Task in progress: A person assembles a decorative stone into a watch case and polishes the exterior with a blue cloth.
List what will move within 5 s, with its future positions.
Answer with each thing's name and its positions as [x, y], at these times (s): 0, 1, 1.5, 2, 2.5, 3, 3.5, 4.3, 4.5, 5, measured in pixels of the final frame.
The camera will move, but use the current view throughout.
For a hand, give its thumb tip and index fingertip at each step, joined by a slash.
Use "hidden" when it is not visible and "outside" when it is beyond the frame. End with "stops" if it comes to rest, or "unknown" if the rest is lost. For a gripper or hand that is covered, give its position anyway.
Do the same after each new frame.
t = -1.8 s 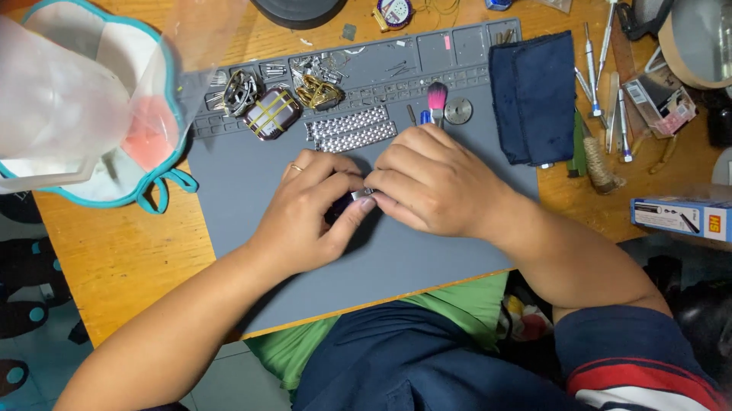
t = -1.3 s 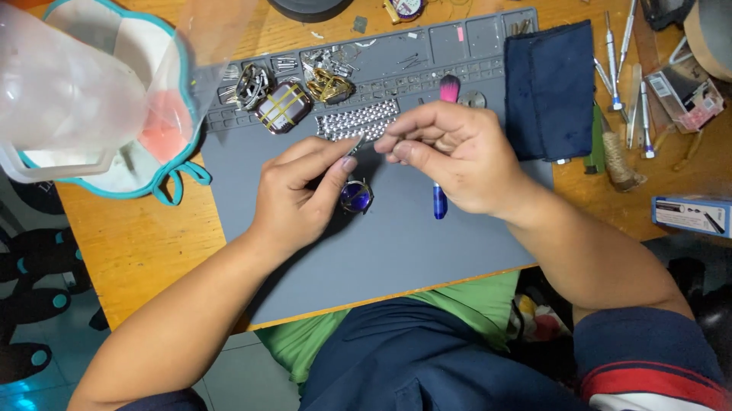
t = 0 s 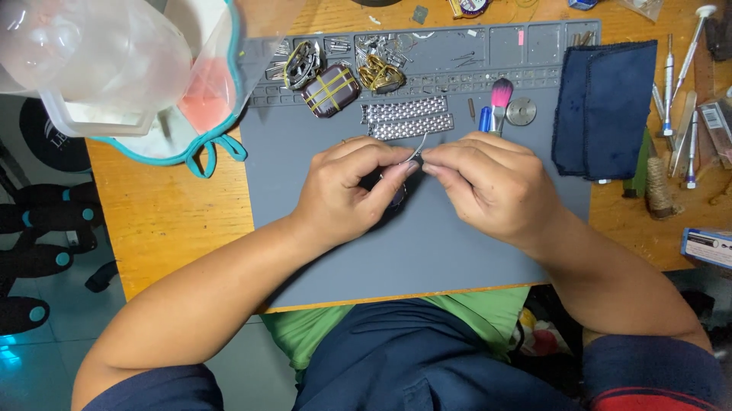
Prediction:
silver metal watch clasp: [417, 150] [422, 160] [414, 151] [409, 149] [411, 147] [411, 148] [409, 144] [405, 149] [407, 150] [401, 148]
left hand: [408, 163]/[412, 154] [409, 175]/[418, 167] [407, 163]/[419, 135] [408, 164]/[421, 140] [409, 164]/[422, 145] [413, 163]/[425, 143] [415, 164]/[430, 152] [406, 175]/[406, 177] [410, 177]/[410, 176] [394, 165]/[404, 154]
right hand: [436, 155]/[426, 161] [428, 166]/[422, 172] [422, 173]/[418, 179] [435, 146]/[425, 158] [434, 148]/[427, 160] [435, 148]/[428, 153] [423, 147]/[421, 150] [419, 152]/[416, 155] [422, 152]/[420, 155] [453, 140]/[429, 146]

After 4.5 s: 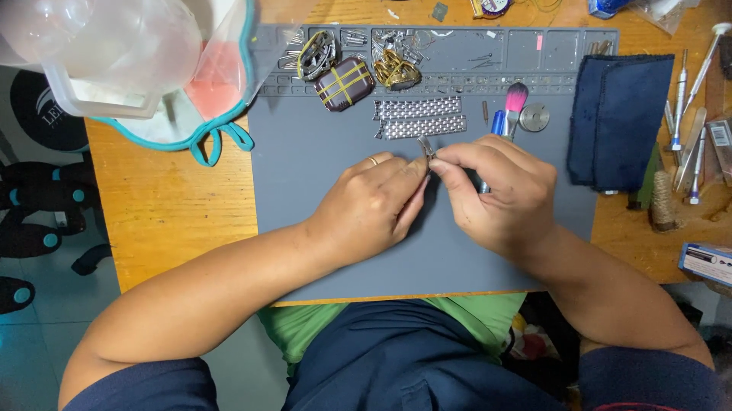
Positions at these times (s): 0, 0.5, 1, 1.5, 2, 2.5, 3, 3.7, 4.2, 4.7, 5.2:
round silver watch case: [403, 191] [403, 191] [403, 191] [403, 191] [403, 191] [403, 191] [403, 191] [403, 191] [402, 182] [408, 147] [409, 160]
yellow rubber band: [399, 188] [399, 188] [399, 188] [399, 188] [399, 188] [399, 188] [399, 188] [399, 188] [406, 182] [403, 148] [399, 160]
left hand: [427, 179]/[426, 177] [411, 165]/[422, 155] [415, 174]/[430, 169] [398, 149]/[399, 144] [397, 147]/[391, 140] [390, 144]/[384, 146] [399, 155]/[409, 136] [393, 151]/[376, 137] [407, 201]/[406, 163] [382, 147]/[421, 130] [395, 156]/[429, 144]
right hand: [441, 154]/[439, 157] [475, 144]/[450, 148] [456, 144]/[446, 135] [462, 146]/[456, 153] [460, 152]/[465, 160] [450, 148]/[454, 151] [453, 158]/[458, 160] [445, 155]/[460, 154] [460, 154]/[471, 136] [662, 249]/[535, 303] [531, 288]/[456, 326]

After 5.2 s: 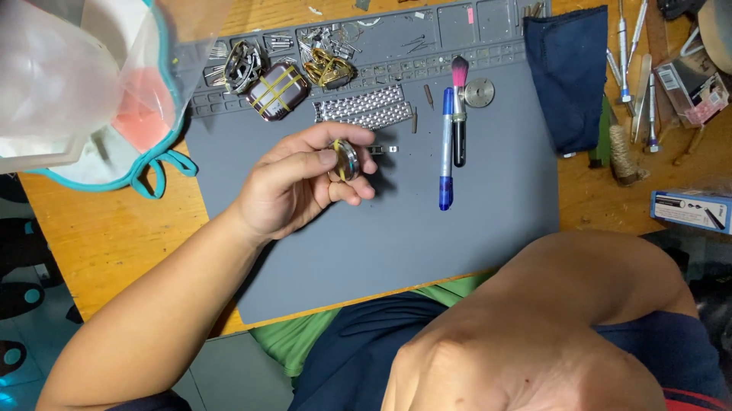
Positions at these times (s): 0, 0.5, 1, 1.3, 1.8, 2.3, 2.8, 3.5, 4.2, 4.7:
round silver watch case: [345, 161] [337, 167] [361, 176] [369, 175] [370, 156] [372, 153] [366, 156] [368, 165] [377, 173] [386, 154]
yellow rubber band: [341, 161] [335, 164] [373, 175] [370, 174] [374, 171] [373, 168] [367, 163] [366, 174] [374, 165] [394, 161]
round blue disc: [340, 161] [350, 167] [361, 174] [369, 171] [370, 152] [371, 150] [369, 154] [373, 159] [381, 172] hidden
left hand: [334, 159]/[369, 140] [335, 171]/[343, 141] [354, 178]/[356, 166] [353, 170]/[359, 164] [358, 183]/[360, 127] [359, 175]/[359, 138] [347, 160]/[356, 133] [352, 161]/[366, 140] [369, 183]/[377, 147] [376, 166]/[368, 155]
right hand: [397, 298]/[372, 335] [448, 260]/[428, 312] [383, 159]/[367, 162] [378, 163]/[378, 161] [386, 154]/[382, 158] [376, 155]/[382, 156] [378, 158]/[382, 149] [383, 165]/[383, 160] [386, 161]/[393, 160] [423, 153]/[454, 123]

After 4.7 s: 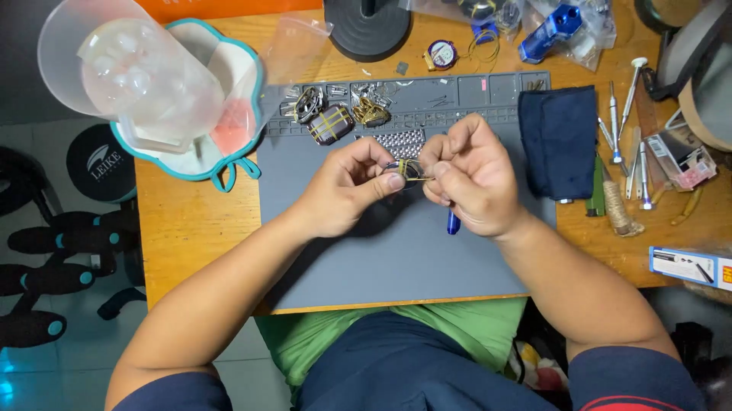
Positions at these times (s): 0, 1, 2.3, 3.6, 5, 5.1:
round silver watch case: [407, 171] [400, 186] [405, 206] [391, 165] stops
yellow rubber band: [412, 175] [414, 186] [423, 191] [401, 161] [439, 121] [442, 118]
left hand: [398, 179]/[393, 171] [402, 191]/[396, 187] [401, 210]/[405, 199] [387, 165]/[379, 165] [385, 160]/[384, 160] [388, 163]/[389, 163]
right hand: [432, 168]/[456, 147] [436, 177]/[438, 160] [504, 154]/[451, 100] [378, 210]/[379, 186] [429, 151]/[416, 143] [446, 125]/[437, 109]

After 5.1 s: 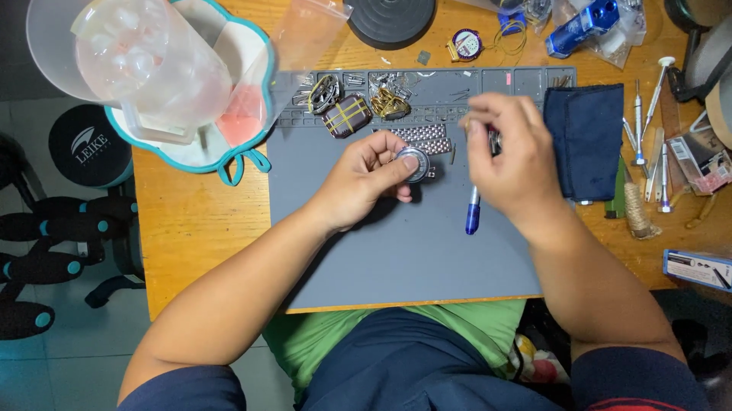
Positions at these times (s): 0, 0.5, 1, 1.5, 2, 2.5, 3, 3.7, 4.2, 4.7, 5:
round silver watch case: [412, 164] [413, 159] [412, 154] [424, 158] [435, 168] [410, 144] [420, 154] [426, 154] [435, 155] [429, 158] [421, 155]
yellow rubber band: [465, 114] [454, 63] [438, 64] stops
round blue disc: hidden hidden [413, 152] [423, 157] [436, 153] [467, 155] [461, 176] [456, 180] stops
left hand: [413, 161]/[412, 161] [410, 170]/[414, 152] [409, 162]/[410, 123] [417, 161]/[424, 137] [424, 168]/[440, 150] [401, 146]/[406, 124] [408, 154]/[417, 132] [413, 162]/[420, 134] [419, 165]/[429, 155] [422, 172]/[430, 145] [421, 167]/[419, 150]
right hand: [477, 123]/[470, 105] [466, 62]/[461, 31] [442, 138]/[427, 107] [436, 168]/[423, 151] [452, 143]/[425, 140] [470, 148]/[454, 148] [456, 175]/[453, 166] [458, 156]/[465, 163] [447, 175]/[439, 138] [435, 174]/[436, 141] [527, 124]/[536, 116]

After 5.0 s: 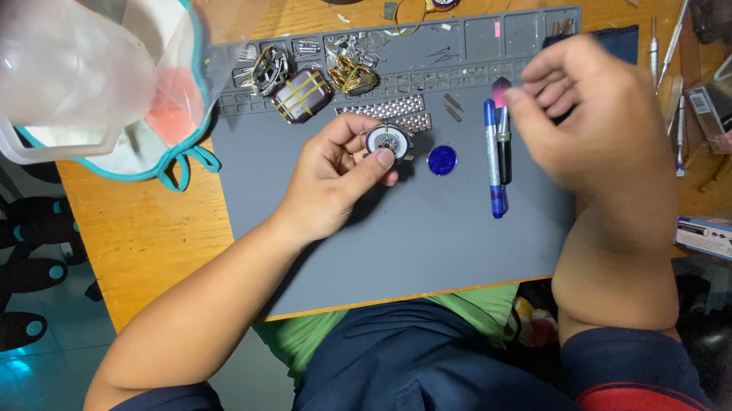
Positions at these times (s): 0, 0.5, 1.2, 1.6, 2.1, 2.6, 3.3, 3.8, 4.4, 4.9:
round silver watch case: [388, 143] [387, 143] [388, 149] [386, 143] [383, 146] [383, 147] [382, 150] [379, 143] stops
small metal pin: [452, 113] [452, 113] [453, 105] [428, 139] [410, 142] [401, 145] [402, 149] [407, 139] hidden hidden
left hand: [389, 158]/[385, 136] [384, 153]/[380, 136] [388, 161]/[378, 142] [389, 156]/[396, 128] [386, 156]/[390, 136] [387, 155]/[391, 140] [387, 160]/[389, 146] [386, 150]/[385, 142] [378, 141]/[380, 135] [380, 143]/[384, 135]
right hand: [517, 93]/[528, 82] [501, 94]/[507, 76] [460, 104]/[465, 108] [431, 148]/[427, 131] [423, 135]/[419, 135] [414, 137]/[407, 143] [410, 150]/[405, 150] [419, 138]/[415, 135] [464, 108]/[446, 112] [434, 135]/[438, 125]

